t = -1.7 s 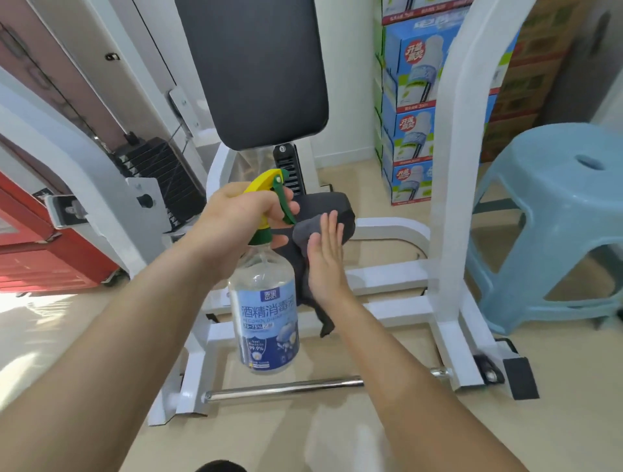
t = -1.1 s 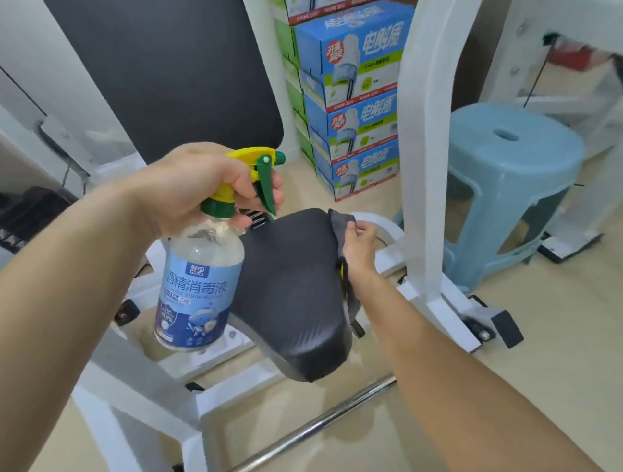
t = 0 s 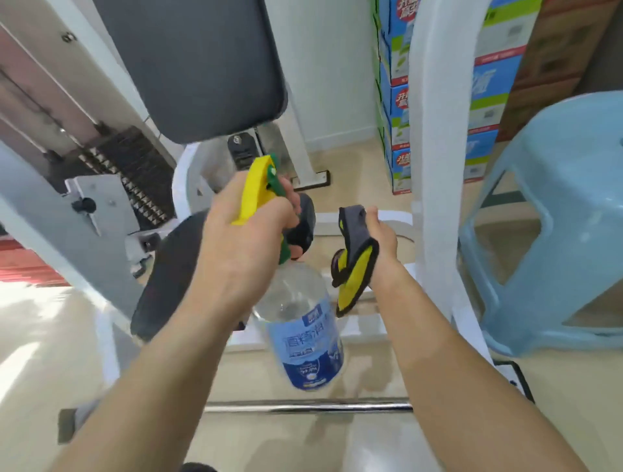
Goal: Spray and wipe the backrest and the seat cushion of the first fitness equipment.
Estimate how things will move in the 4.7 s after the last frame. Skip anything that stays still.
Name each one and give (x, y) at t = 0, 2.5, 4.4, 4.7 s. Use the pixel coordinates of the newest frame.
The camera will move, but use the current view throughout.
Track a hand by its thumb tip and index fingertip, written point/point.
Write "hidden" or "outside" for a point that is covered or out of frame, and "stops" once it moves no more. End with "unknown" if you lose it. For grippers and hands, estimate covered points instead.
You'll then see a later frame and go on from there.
clear spray bottle with blue label and yellow-green trigger: (293, 300) (293, 299) (254, 247) (193, 217)
gray and yellow cleaning cloth: (354, 259) (319, 225) hidden (317, 236)
left hand: (286, 215)/(292, 193) (282, 242)/(276, 216) (232, 166)/(229, 137) (175, 127)/(166, 93)
right hand: (368, 208)/(351, 227) (310, 184)/(307, 203) unknown

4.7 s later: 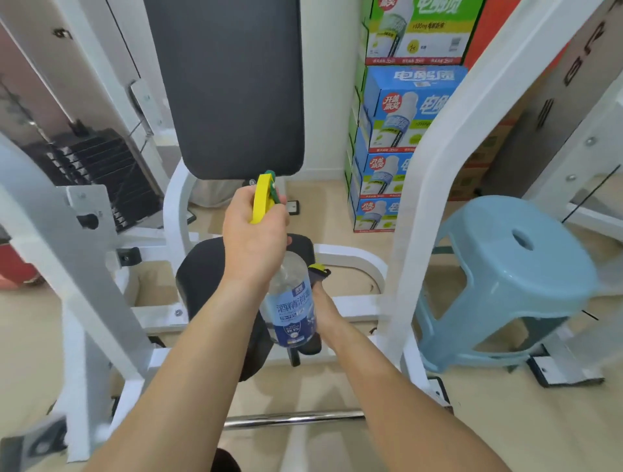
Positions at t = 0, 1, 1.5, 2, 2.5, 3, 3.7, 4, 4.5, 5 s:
clear spray bottle with blue label and yellow-green trigger: (286, 277) hidden hidden outside outside outside outside outside outside outside
gray and yellow cleaning cloth: (317, 276) outside outside outside outside outside outside outside outside outside
right hand: (298, 285)/(295, 298) outside outside outside outside outside outside outside outside outside

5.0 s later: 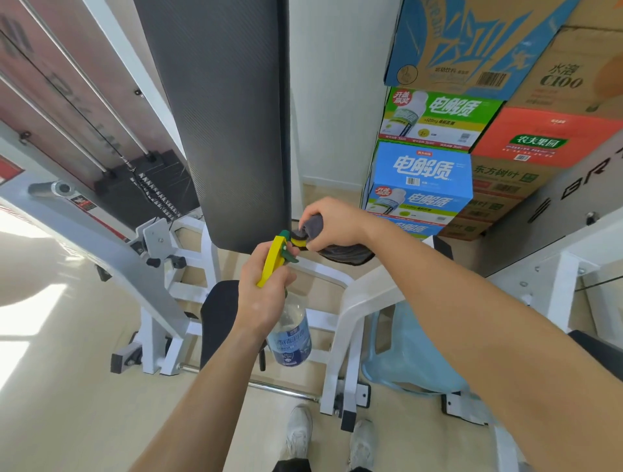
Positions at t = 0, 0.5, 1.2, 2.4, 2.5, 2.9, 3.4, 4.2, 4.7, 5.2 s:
clear spray bottle with blue label and yellow-green trigger: (288, 315) (283, 314) (282, 314) (271, 315) (261, 310) (253, 298) (138, 335) outside outside outside
gray and yellow cleaning cloth: (331, 245) (369, 253) (372, 259) (387, 259) (371, 258) (288, 219) (217, 263) (27, 209) (35, 202) (34, 164)
left hand: (288, 277)/(299, 252) (285, 273)/(294, 249) (283, 274)/(294, 249) (273, 276)/(284, 252) (267, 274)/(279, 252) (263, 260)/(275, 239) (147, 292)/(167, 264) outside outside/(8, 215) outside/(5, 216)
right hand: (307, 247)/(302, 234) (347, 257)/(344, 247) (350, 258)/(348, 247) (365, 266)/(365, 252) (348, 262)/(349, 248) (288, 228)/(287, 214) (231, 223)/(233, 222) (14, 165)/(38, 175) (47, 168)/(30, 171) (23, 168)/(42, 156)

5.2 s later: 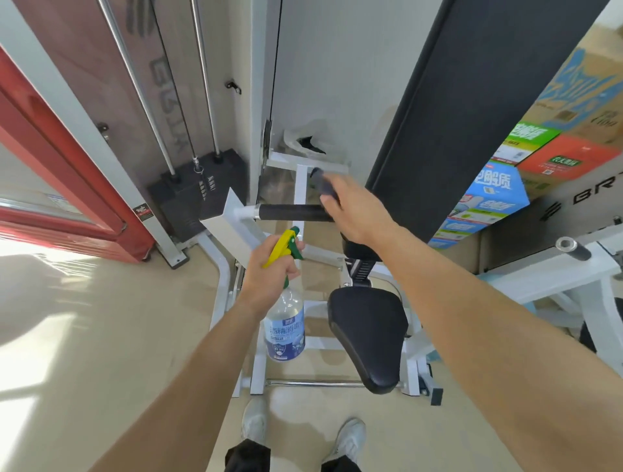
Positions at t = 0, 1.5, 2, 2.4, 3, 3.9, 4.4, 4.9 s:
clear spray bottle with blue label and yellow-green trigger: (284, 308) (234, 281) (234, 283) (232, 278) (233, 271) (241, 286) (251, 276) (235, 269)
gray and yellow cleaning cloth: (325, 187) (297, 222) (294, 214) (307, 216) (297, 214) (268, 213) (324, 217) (310, 203)
left hand: (291, 270)/(302, 247) (232, 247)/(241, 221) (233, 248)/(244, 224) (235, 243)/(248, 216) (236, 232)/(246, 209) (247, 248)/(257, 226) (255, 237)/(263, 215) (241, 232)/(252, 209)
right hand: (324, 193)/(322, 177) (255, 219)/(272, 219) (279, 219)/(287, 208) (307, 227)/(298, 200) (329, 223)/(322, 211) (286, 215)/(283, 206) (329, 235)/(334, 228) (284, 223)/(280, 215)

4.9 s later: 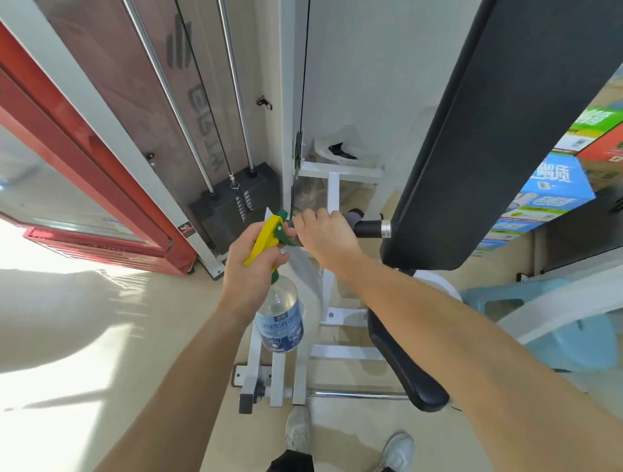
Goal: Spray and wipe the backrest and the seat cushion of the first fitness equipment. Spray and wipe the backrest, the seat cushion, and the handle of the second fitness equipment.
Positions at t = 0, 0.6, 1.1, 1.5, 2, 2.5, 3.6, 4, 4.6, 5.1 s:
clear spray bottle with blue label and yellow-green trigger: (278, 296) (385, 318) outside outside outside outside outside outside outside outside
gray and yellow cleaning cloth: (349, 219) (496, 286) outside outside outside outside outside outside outside outside
left hand: (282, 258)/(292, 234) (408, 269)/(427, 240) outside outside unknown
right hand: (323, 240)/(318, 233) (474, 277)/(474, 289) outside outside unknown

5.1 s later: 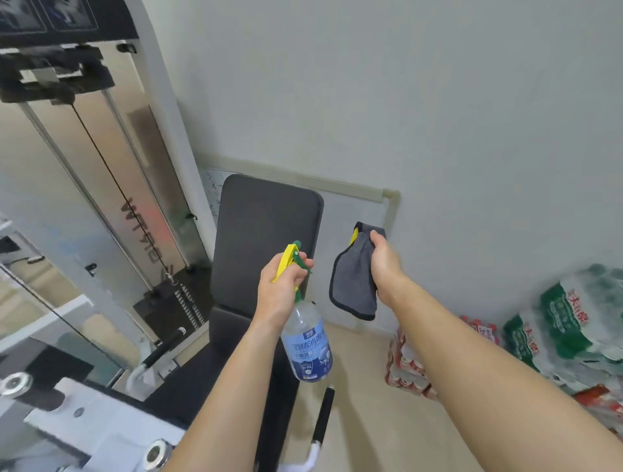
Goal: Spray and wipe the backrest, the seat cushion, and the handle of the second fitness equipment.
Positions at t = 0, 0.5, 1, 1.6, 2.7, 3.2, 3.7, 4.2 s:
clear spray bottle with blue label and yellow-green trigger: (304, 324) (305, 269) (305, 262) (302, 261) (276, 267) (271, 266) (286, 249) (301, 239)
gray and yellow cleaning cloth: (354, 272) (343, 233) (337, 234) (336, 216) (306, 231) (303, 243) (319, 197) (342, 199)
left hand: (299, 276)/(308, 261) (304, 234)/(306, 229) (305, 231)/(306, 226) (299, 236)/(300, 228) (273, 242)/(274, 230) (268, 242)/(269, 230) (288, 218)/(290, 212) (304, 208)/(309, 202)
right hand: (371, 234)/(354, 250) (353, 201)/(341, 216) (349, 208)/(339, 215) (348, 195)/(342, 194) (312, 241)/(293, 230) (306, 254)/(285, 243) (330, 205)/(318, 193) (348, 184)/(343, 185)

